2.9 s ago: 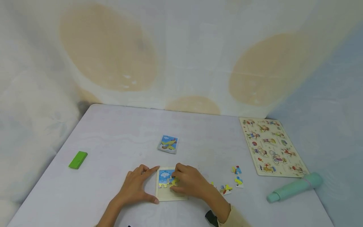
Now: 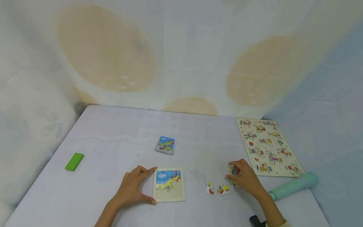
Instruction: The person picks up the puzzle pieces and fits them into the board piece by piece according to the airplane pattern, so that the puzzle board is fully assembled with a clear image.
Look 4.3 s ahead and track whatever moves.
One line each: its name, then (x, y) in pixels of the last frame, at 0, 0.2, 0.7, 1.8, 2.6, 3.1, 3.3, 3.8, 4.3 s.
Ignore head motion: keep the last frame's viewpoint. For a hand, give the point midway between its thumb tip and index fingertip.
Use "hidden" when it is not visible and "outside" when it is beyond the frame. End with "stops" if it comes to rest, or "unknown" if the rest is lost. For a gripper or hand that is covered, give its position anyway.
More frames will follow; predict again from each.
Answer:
blue puzzle piece with red patch: (234, 170) (235, 171) (236, 170) (233, 169) (205, 178) (183, 183) (179, 183) stops
right hand: (228, 170) (232, 171) (234, 170) (230, 169) (202, 179) (183, 184) (179, 184) stops

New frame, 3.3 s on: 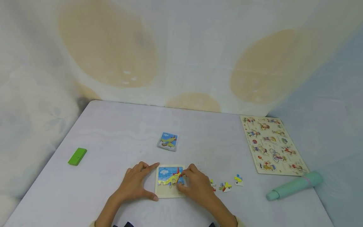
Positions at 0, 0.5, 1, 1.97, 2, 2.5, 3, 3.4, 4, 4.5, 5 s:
white corner puzzle piece with red propeller: (213, 185) (213, 185) (213, 185) (213, 185) (213, 185) (213, 185) (212, 185) (212, 185) (211, 186) (211, 187) (196, 188)
right hand: (180, 181) (180, 180) (180, 180) (178, 190) (178, 190) (177, 190) (200, 186) (211, 186) (211, 188) (211, 188) (197, 189)

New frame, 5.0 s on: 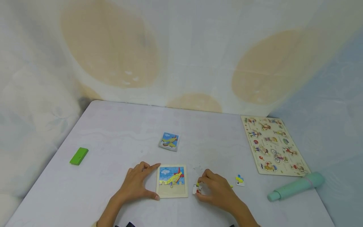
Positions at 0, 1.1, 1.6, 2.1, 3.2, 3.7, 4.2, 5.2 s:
white corner puzzle piece with red propeller: (197, 189) (164, 189) stops
yellow and red airplane nose puzzle piece: (231, 187) (231, 187) (231, 187) (231, 187) hidden (227, 188) (226, 188) (200, 187)
right hand: (198, 190) (165, 189) (165, 200) (167, 199) (212, 189) (228, 189) (227, 191) (202, 190)

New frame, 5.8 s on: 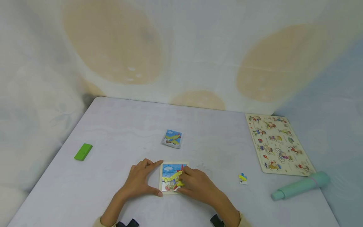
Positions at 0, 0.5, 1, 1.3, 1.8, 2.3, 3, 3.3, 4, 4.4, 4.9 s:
corner puzzle piece with yellow wing tip: (243, 178) (243, 178) (243, 178) (243, 178) (243, 178) (243, 178) (243, 179) (243, 180) (233, 181) (213, 182) (194, 184)
right hand: (180, 187) (175, 186) (176, 198) (175, 196) (198, 187) (238, 178) (242, 178) (241, 179) (231, 182) (212, 184) (193, 185)

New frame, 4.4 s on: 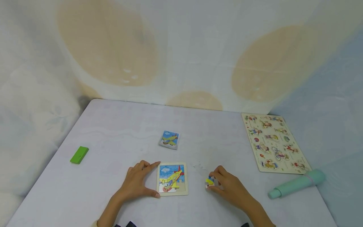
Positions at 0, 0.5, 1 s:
corner puzzle piece with yellow wing tip: (210, 182) (191, 184) (181, 186)
right hand: (209, 184) (190, 185) (181, 186)

